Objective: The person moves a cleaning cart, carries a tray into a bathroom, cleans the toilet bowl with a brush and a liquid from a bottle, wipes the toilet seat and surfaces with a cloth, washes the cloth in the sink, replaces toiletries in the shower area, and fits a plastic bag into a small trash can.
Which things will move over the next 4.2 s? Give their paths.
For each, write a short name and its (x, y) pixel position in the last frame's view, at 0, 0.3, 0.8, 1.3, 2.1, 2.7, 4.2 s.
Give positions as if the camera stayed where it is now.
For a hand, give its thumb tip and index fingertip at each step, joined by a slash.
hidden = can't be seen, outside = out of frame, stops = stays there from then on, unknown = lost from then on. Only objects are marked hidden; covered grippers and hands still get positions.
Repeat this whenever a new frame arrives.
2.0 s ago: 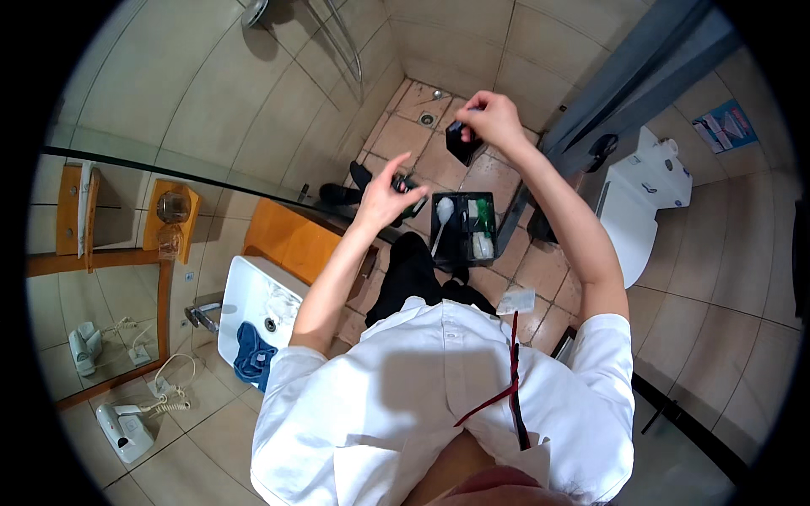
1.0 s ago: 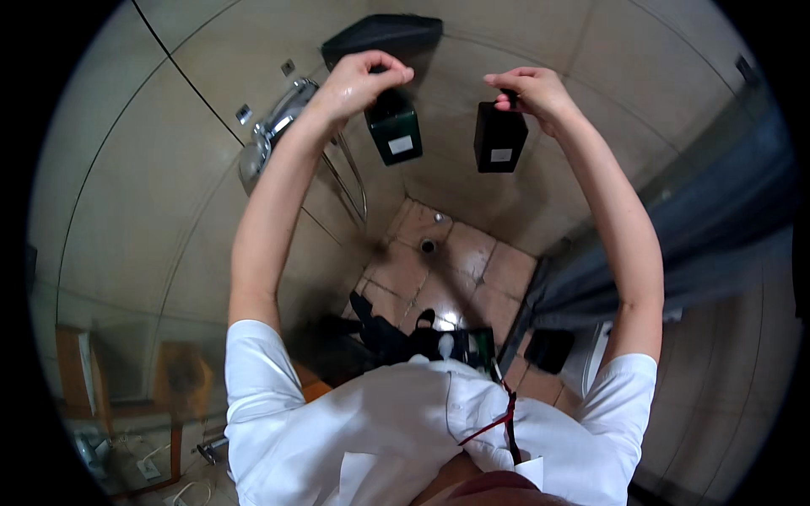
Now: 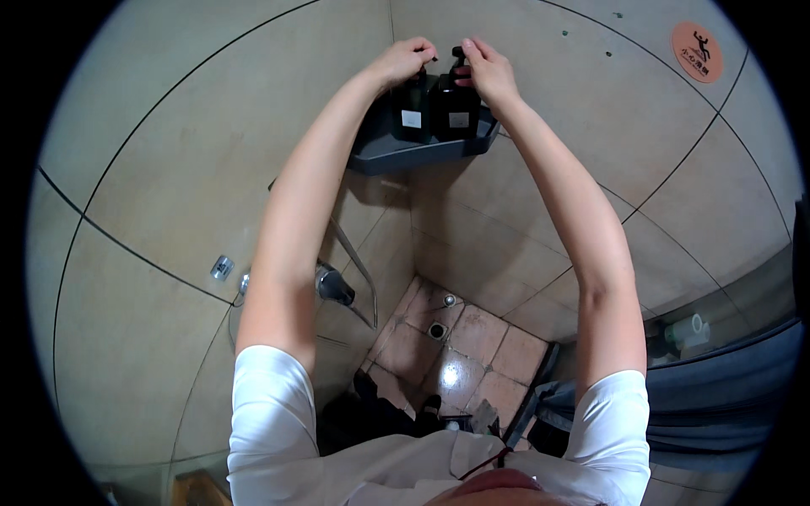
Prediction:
dark green pump bottle: (410, 109) (398, 123) (398, 123) (398, 123) (398, 123) hidden hidden
chrome shower head: (244, 338) (244, 338) (258, 334) (339, 85) (255, 302) (255, 302) hidden
left hand: (436, 51)/(440, 53) (387, 60)/(393, 36) (174, 331)/(184, 306) (140, 319)/(154, 306) (289, 373)/(301, 365) (309, 368)/(312, 356) outside
right hand: (467, 45)/(464, 45) (418, 153)/(412, 128) (289, 289)/(269, 258) (388, 161)/(414, 155) (288, 244)/(265, 234) (404, 300)/(406, 266) (481, 494)/(480, 491)

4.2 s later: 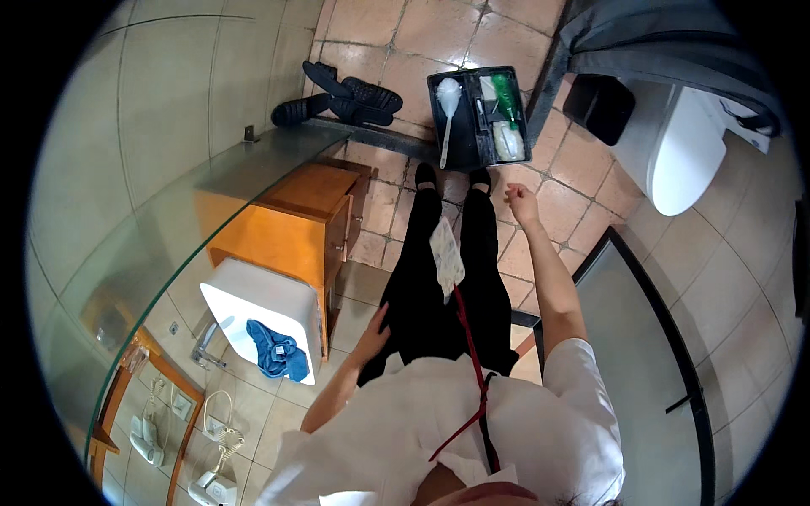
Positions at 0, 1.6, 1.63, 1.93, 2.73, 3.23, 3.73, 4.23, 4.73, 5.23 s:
clear plastic bag: hidden (488, 389) (500, 394) (551, 429) (581, 444) (577, 441) (629, 412) (614, 396) (602, 371) (569, 308)
left hand: (389, 325)/(384, 304) (416, 408)/(411, 403) (437, 414)/(432, 409) (531, 449)/(534, 444) (578, 462)/(576, 451) (582, 461)/(573, 457) (584, 439)/(587, 428) (596, 412)/(595, 387) (604, 382)/(605, 371) (469, 309)/(477, 310)
right hand: (509, 192)/(507, 187) (555, 370)/(558, 340) (562, 376)/(569, 342) (585, 412)/(576, 401) (611, 447)/(607, 439) (611, 426)/(608, 423) (687, 391)/(701, 380) (631, 395)/(633, 390) (608, 370)/(617, 341) (647, 281)/(636, 287)

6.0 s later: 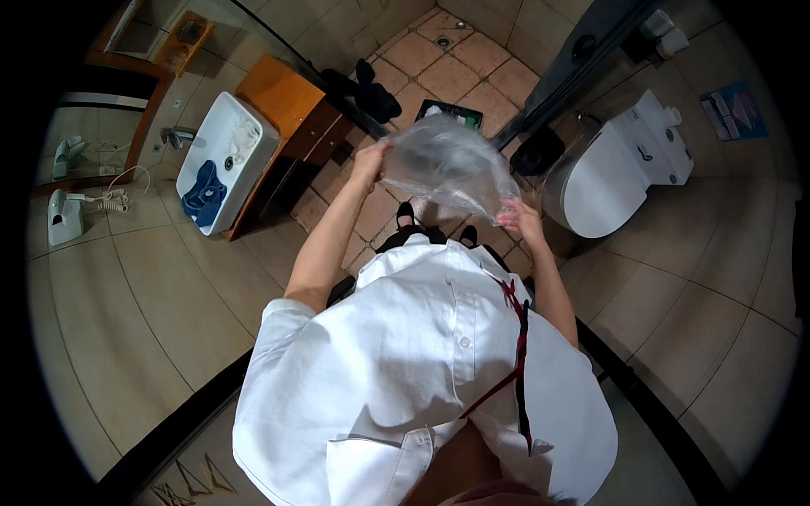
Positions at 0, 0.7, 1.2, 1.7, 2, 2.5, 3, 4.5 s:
clear plastic bag: (448, 167) (402, 146) (417, 205) (469, 179) (486, 181) (487, 178) (478, 194) (486, 188)
left hand: (385, 134)/(393, 138) (358, 142)/(368, 130) (373, 211)/(373, 193) (517, 142)/(523, 138) (491, 159)/(500, 157) (492, 154)/(498, 150) (470, 120)/(474, 112) (508, 140)/(511, 137)
right hand: (514, 189)/(502, 190) (489, 122)/(488, 120) (487, 194)/(483, 188) (545, 120)/(542, 122) (563, 136)/(558, 136) (521, 142)/(515, 123) (482, 148)/(475, 142) (524, 145)/(530, 142)

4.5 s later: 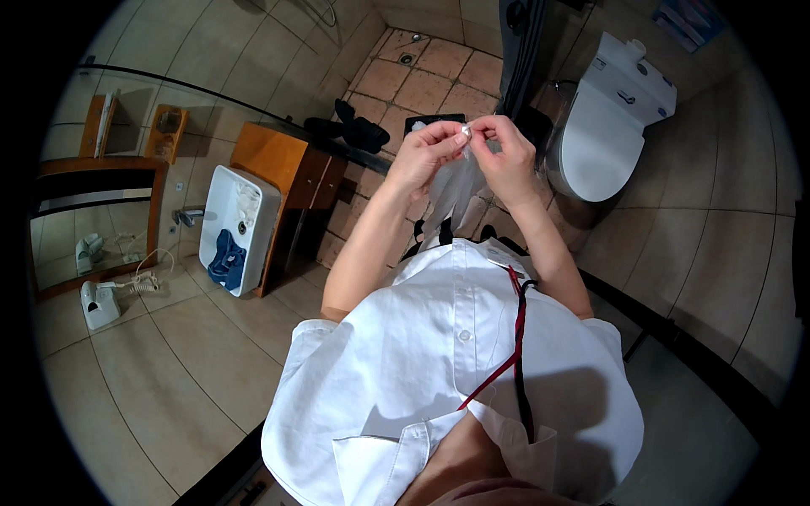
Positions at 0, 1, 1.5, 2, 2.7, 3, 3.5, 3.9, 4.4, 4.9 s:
clear plastic bag: (456, 183) (504, 170) (487, 184) (475, 191) (489, 199) (514, 197) (545, 191) (510, 183) (501, 186) (508, 183)
small black trash can: (535, 130) (535, 130) (535, 130) (519, 146) (503, 185) stops
left hand: (460, 132)/(464, 129) (501, 135)/(503, 146) (446, 150)/(445, 153) (442, 190)/(445, 193) (471, 188)/(474, 187) (485, 195)/(486, 194) (486, 238)/(493, 236) (469, 222)/(472, 221) (476, 193)/(473, 188) (462, 181)/(463, 179)
right hand: (476, 132)/(480, 127) (545, 122)/(544, 123) (528, 183)/(533, 188) (521, 169)/(518, 174) (485, 228)/(490, 222) (522, 249)/(526, 249) (528, 213)/(537, 211) (494, 193)/(506, 190) (488, 202)/(488, 201) (508, 229)/(514, 230)

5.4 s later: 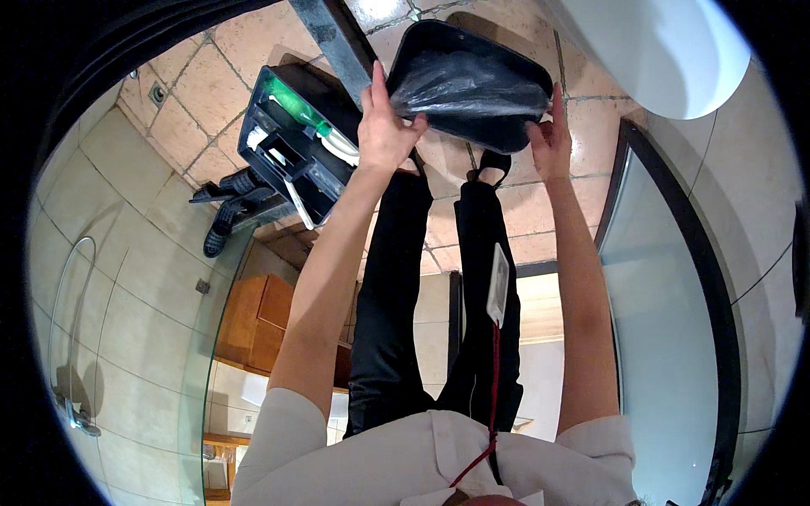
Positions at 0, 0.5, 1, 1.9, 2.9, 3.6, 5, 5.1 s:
clear plastic bag: (466, 91) (475, 100) (472, 129) (449, 105) outside stops
small black trash can: (468, 85) (472, 89) (466, 117) (456, 105) outside stops
black cleaning tray with supplies: (304, 143) (304, 143) (304, 143) (304, 143) (305, 154) (378, 254) (412, 382) (425, 378)
left hand: (422, 115)/(380, 66) (406, 88)/(388, 59) (401, 98)/(398, 81) (361, 142)/(366, 134) (433, 324)/(420, 308) (409, 341)/(401, 328) (235, 470)/(230, 467) (229, 479)/(223, 477)
right hand: (531, 119)/(561, 90) (532, 94)/(554, 73) (535, 100)/(531, 95) (500, 140)/(495, 136) (329, 141)/(336, 111) (375, 216)/(397, 223) (454, 375)/(468, 371) (470, 371)/(481, 368)

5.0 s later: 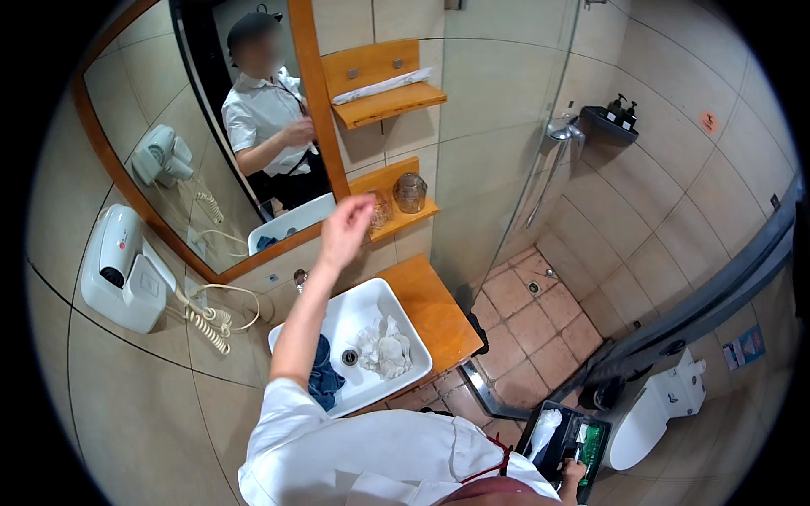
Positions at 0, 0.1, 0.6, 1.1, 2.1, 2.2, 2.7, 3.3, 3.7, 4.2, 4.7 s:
black cleaning tray with supplies: (563, 450) (559, 456) (534, 505) outside (533, 503) outside outside outside outside outside outside
white cloth: (385, 350) (385, 350) (382, 346) (389, 315) (536, 496) (519, 504) outside outside outside outside outside
white toilet paper roll: (699, 367) (699, 367) (699, 367) (699, 367) (699, 367) (699, 367) (699, 367) (699, 367) (699, 367) (708, 336) (699, 316)
left hand: (372, 216)/(373, 207) (392, 197)/(394, 187) (401, 364)/(378, 341) (374, 309)/(381, 307) (532, 480)/(547, 463) (533, 474)/(540, 466) (562, 400)/(559, 397) (656, 345)/(656, 343) (686, 350)/(690, 345) (705, 327)/(707, 323) (701, 300)/(699, 292)
right hand: (568, 461)/(568, 465) (564, 468)/(563, 472) outside outside (523, 503)/(526, 504) outside outside outside outside outside outside

